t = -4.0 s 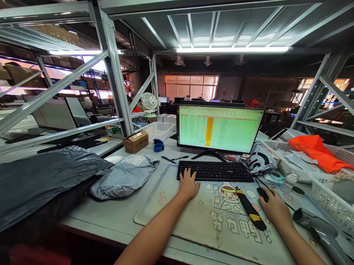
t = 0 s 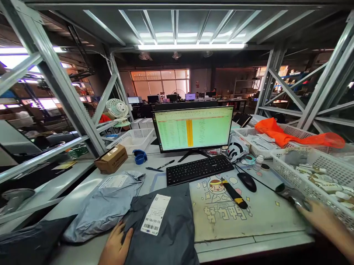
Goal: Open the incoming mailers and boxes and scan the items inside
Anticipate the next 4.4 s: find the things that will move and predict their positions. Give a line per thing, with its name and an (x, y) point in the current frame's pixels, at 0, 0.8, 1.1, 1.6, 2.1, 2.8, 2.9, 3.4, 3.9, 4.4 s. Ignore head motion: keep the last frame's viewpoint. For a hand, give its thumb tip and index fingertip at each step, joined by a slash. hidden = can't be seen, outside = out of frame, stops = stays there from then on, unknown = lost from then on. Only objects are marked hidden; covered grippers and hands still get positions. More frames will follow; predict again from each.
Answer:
dark gray poly mailer: (161, 227) (161, 233) (162, 248) (155, 241) (163, 221) (165, 236) (167, 234) (167, 261) (187, 237) (193, 233)
black and yellow utility knife: (234, 194) (234, 194) (229, 191) (250, 208) (197, 228) (242, 183) (240, 192) (254, 218) stops
gray handheld barcode scanner: (293, 197) (299, 202) stops
left hand: (130, 231)/(131, 233) (129, 230)/(132, 231) (130, 229)/(131, 236) (122, 231)/(125, 235) (156, 203)/(149, 201) (133, 218)/(124, 230) (142, 215)/(136, 217) (177, 210)/(166, 220) (161, 197)/(153, 206) outside/(168, 237)
right hand: (296, 201)/(300, 202) (214, 171)/(216, 168) (228, 194)/(229, 186) (251, 214)/(245, 200) (209, 232)/(197, 217) (242, 183)/(238, 177) (241, 193)/(239, 189) (180, 242)/(187, 246) outside (212, 245)/(215, 255)

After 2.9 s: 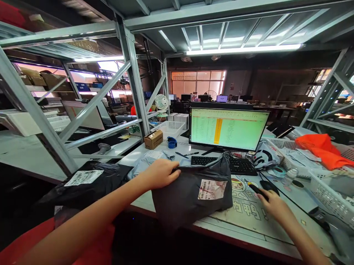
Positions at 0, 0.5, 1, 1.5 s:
dark gray poly mailer: (192, 191) (192, 204) (207, 198) (209, 202)
black and yellow utility knife: (259, 192) (267, 207) stops
left hand: (181, 171)/(175, 172) (204, 175)/(195, 180) (192, 166)/(186, 170) (192, 212)/(193, 193)
right hand: (260, 193)/(259, 191) (203, 195)/(207, 199) (226, 219)/(224, 220) (223, 214)/(225, 221)

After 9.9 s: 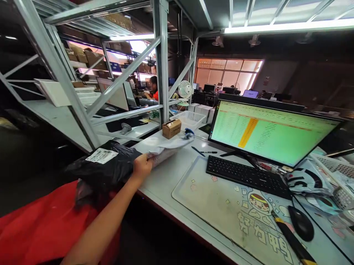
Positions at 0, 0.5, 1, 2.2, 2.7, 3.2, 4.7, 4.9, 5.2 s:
light gray poly mailer: (165, 147) (219, 228) (214, 231) (191, 205) (191, 205) hidden (200, 189) (205, 183) (204, 191)
black and yellow utility knife: (292, 240) (292, 240) (292, 240) hidden hidden (285, 231) (325, 198) (283, 222) (298, 249)
gray handheld barcode scanner: hidden hidden (299, 257) outside stops
left hand: (153, 156)/(154, 159) (204, 244)/(206, 244) outside unknown

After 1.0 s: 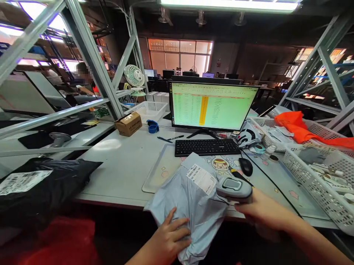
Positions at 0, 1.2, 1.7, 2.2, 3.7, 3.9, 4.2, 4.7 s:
light gray poly mailer: (188, 202) (166, 191) (166, 191) hidden (156, 174) (162, 166) (161, 174) (164, 184)
black and yellow utility knife: (240, 177) hidden hidden (237, 177) (252, 145) (234, 172) (240, 185) (240, 185)
gray handheld barcode scanner: (236, 190) (290, 192) stops
right hand: (237, 210)/(230, 201) (221, 155)/(224, 152) (215, 152)/(221, 149) (237, 183)/(239, 175) (250, 149)/(251, 143) (236, 174)/(236, 170) (202, 178)/(198, 166) (186, 169)/(182, 166)

